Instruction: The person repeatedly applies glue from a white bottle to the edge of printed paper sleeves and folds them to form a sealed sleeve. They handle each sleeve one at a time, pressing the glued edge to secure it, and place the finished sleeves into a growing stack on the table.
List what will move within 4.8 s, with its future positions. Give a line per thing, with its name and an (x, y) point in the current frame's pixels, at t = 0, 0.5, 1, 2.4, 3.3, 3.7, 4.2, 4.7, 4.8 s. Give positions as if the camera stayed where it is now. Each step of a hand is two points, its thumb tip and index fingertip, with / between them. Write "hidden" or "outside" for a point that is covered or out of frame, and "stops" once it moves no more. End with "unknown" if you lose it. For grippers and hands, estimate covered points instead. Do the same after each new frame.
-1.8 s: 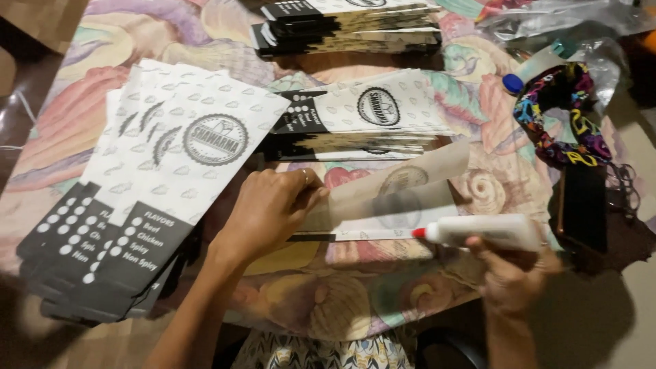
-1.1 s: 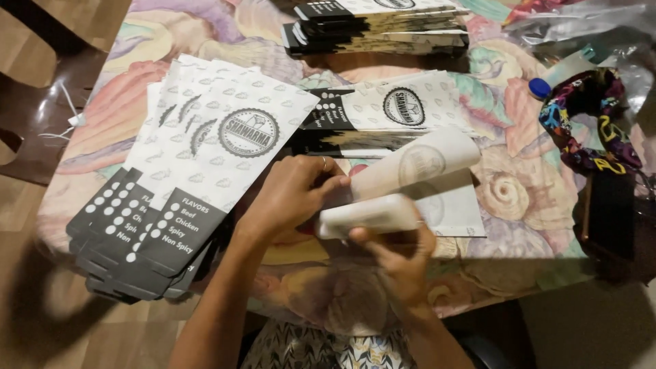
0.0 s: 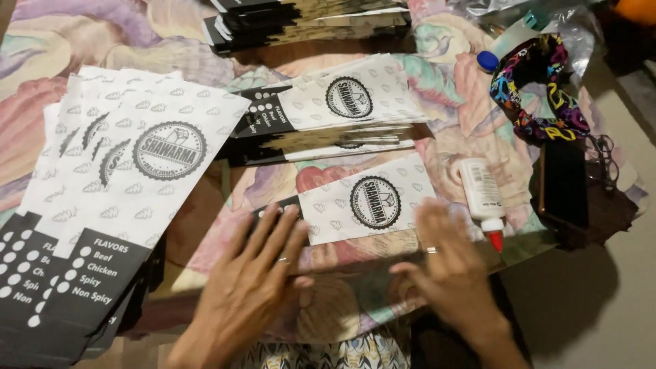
white glue bottle with red tip: (482, 197) (482, 197) hidden (522, 208) (505, 228) (512, 230) (397, 235) (351, 229) (350, 249)
printed shawarma paper sleeve: (354, 205) (344, 204) (328, 224) (120, 193) stops
printed shawarma paper sleeve: (328, 100) (328, 100) (328, 100) (356, 207) (364, 204) stops
left hand: (313, 282)/(305, 223) (326, 276)/(307, 233) (218, 273)/(212, 263) (297, 248)/(325, 217) (314, 203)/(295, 218) (317, 193)/(302, 209) (317, 190)/(312, 191) (314, 205)/(309, 207) (311, 235)/(326, 208)
right hand: (388, 273)/(413, 211) (397, 273)/(424, 210) (415, 168)/(406, 141) (532, 211)/(545, 192) (505, 236)/(538, 231) (512, 235)/(545, 236) (399, 245)/(426, 231) (356, 248)/(367, 220) (363, 264)/(353, 221)

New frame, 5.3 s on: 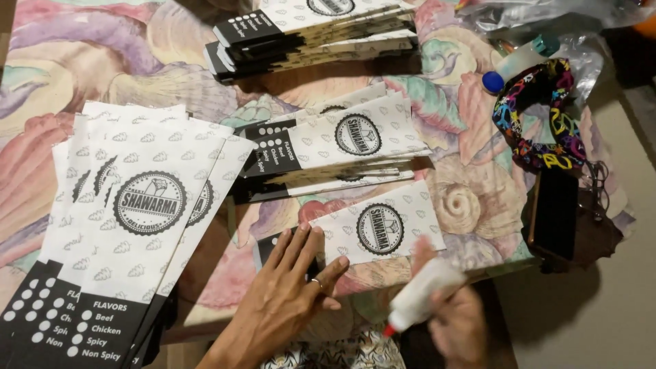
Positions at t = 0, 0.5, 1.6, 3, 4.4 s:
white glue bottle with red tip: (424, 294) (439, 289) (484, 225) (487, 259) (382, 263)
printed shawarma paper sleeve: (357, 232) (353, 233) (136, 221) (142, 221) (142, 221)
printed shawarma paper sleeve: (334, 139) (334, 139) (334, 139) (362, 226) (359, 221)
left hand: (341, 305)/(346, 254) (318, 310)/(280, 267) (112, 267)/(81, 253) (316, 231)/(313, 237) (314, 220)/(311, 223)
right hand: (431, 291)/(425, 252) (450, 284)/(442, 247) (384, 169)/(376, 140) (479, 262)/(506, 256) (379, 270)/(404, 256)

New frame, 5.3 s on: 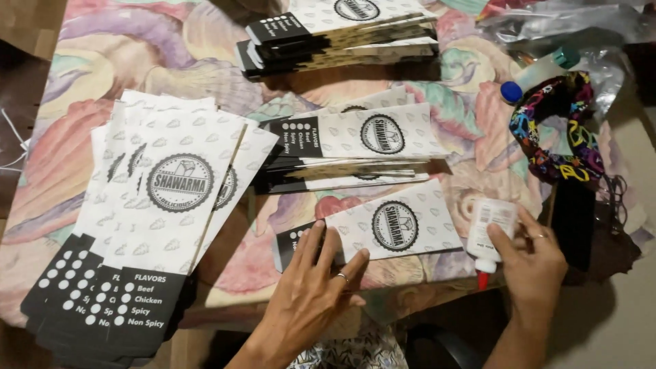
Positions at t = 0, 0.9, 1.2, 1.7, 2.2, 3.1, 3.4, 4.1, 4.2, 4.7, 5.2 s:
white glue bottle with red tip: (490, 234) (497, 234) (497, 234) (497, 234) (497, 234) (497, 234) (497, 234) (535, 252) (516, 263) (477, 251) (490, 255)
printed shawarma paper sleeve: (371, 230) (367, 228) (363, 235) (354, 248) (356, 247) (203, 245) (176, 212) stops
printed shawarma paper sleeve: (357, 136) (357, 136) (357, 136) (357, 136) (357, 136) (375, 157) (368, 233) (363, 225) (365, 225) (370, 224) (370, 222)
left hand: (368, 303)/(366, 249) (339, 305)/(294, 251) (339, 302)/(340, 258) (347, 311)/(331, 268) (346, 298)/(293, 228) (154, 258)/(114, 216) (167, 235)/(127, 208) (328, 268)/(330, 240) (327, 262)/(329, 241) (316, 227)/(305, 232) (318, 223)/(300, 229)
right hand: (494, 228)/(521, 208) (413, 281)/(445, 234) (406, 272)/(433, 232) (395, 255)/(403, 208) (400, 247)/(422, 200) (396, 178)/(380, 170) (386, 270)/(379, 249) (525, 264)/(539, 253) (514, 270)/(532, 259) (476, 257)/(511, 247) (488, 258)/(526, 249)

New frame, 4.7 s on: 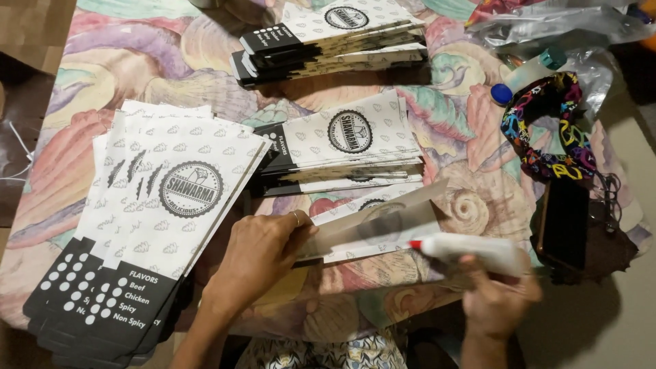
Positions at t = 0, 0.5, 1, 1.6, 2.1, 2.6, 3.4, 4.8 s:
white glue bottle with red tip: (472, 252) (485, 256) (440, 255) (350, 280) (426, 284) (490, 224) (480, 219) (481, 262)
printed shawarma paper sleeve: (364, 225) (364, 224) (361, 222) (366, 223) (357, 227) (343, 247) (167, 206) (166, 204)
printed shawarma paper sleeve: (330, 135) (330, 135) (330, 135) (330, 135) (330, 135) (330, 135) (353, 194) (368, 226)
left hand: (311, 229)/(301, 235) (312, 225)/(295, 232) (314, 222)/(303, 232) (311, 235)/(307, 233) (327, 301)/(334, 259) (315, 285)/(324, 279) (159, 249)/(147, 230) (314, 234)/(305, 240)
right hand: (471, 258)/(507, 247) (483, 258)/(521, 249) (440, 262)/(482, 251) (347, 295)/(358, 263) (437, 285)/(427, 259) (490, 219)/(504, 206) (407, 229)/(381, 213) (481, 267)/(512, 259)

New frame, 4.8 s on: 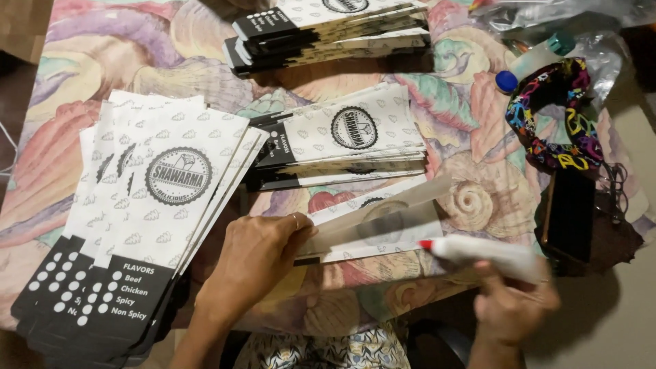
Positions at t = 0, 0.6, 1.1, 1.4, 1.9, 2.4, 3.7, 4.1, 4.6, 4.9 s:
white glue bottle with red tip: (482, 256) (462, 258) (358, 263) (317, 267) (374, 297) (510, 246) (486, 235) (488, 229) (539, 262) (524, 263)
printed shawarma paper sleeve: (367, 221) (363, 222) (363, 219) (361, 219) (356, 225) (353, 229) (187, 205) (194, 208) stops
printed shawarma paper sleeve: (335, 133) (335, 133) (335, 133) (335, 133) (335, 133) (335, 133) (351, 223) (354, 236) (357, 222) (356, 223)
left hand: (311, 230)/(302, 236) (313, 224)/(304, 227) (310, 223)/(304, 226) (308, 224)/(301, 230) (329, 294)/(326, 247) (329, 293)/(324, 254) (130, 242)/(107, 212) (289, 271)/(304, 245) (317, 265)/(334, 242) (309, 271)/(333, 247)
right hand: (482, 261)/(514, 253) (460, 265)/(504, 255) (356, 278)/(376, 257) (314, 280)/(335, 254) (384, 300)/(381, 262) (517, 241)/(511, 233) (399, 246)/(380, 235) (492, 242)/(512, 216) (538, 266)/(562, 260) (516, 266)/(544, 261)

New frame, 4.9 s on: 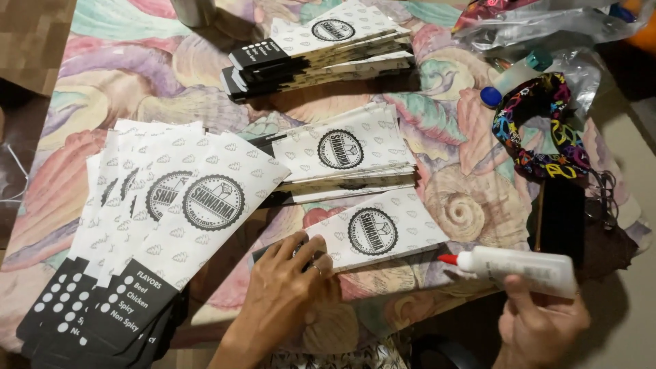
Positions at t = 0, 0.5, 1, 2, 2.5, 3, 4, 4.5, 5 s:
white glue bottle with red tip: (516, 270) (493, 252) (434, 263) (482, 229) (471, 230) stops
printed shawarma paper sleeve: (350, 236) (350, 229) (349, 225) (354, 236) (348, 236) (348, 235) (347, 255) (344, 257) (239, 221)
left hand: (305, 285)/(327, 260) (305, 235)/(305, 232) (305, 226)/(302, 228) (314, 278)/(328, 262) (315, 281)/(329, 270) (304, 286)/(329, 264) (337, 316)/(338, 280) (321, 306)/(333, 284) (189, 275)/(174, 249)
right hand: (510, 273)/(538, 267) (486, 254)/(511, 252) (431, 269)/(457, 256) (489, 222)/(507, 211) (419, 259)/(412, 249) (371, 278)/(366, 249) (347, 306)/(351, 235) (403, 225)/(413, 206) (362, 182)/(352, 152)

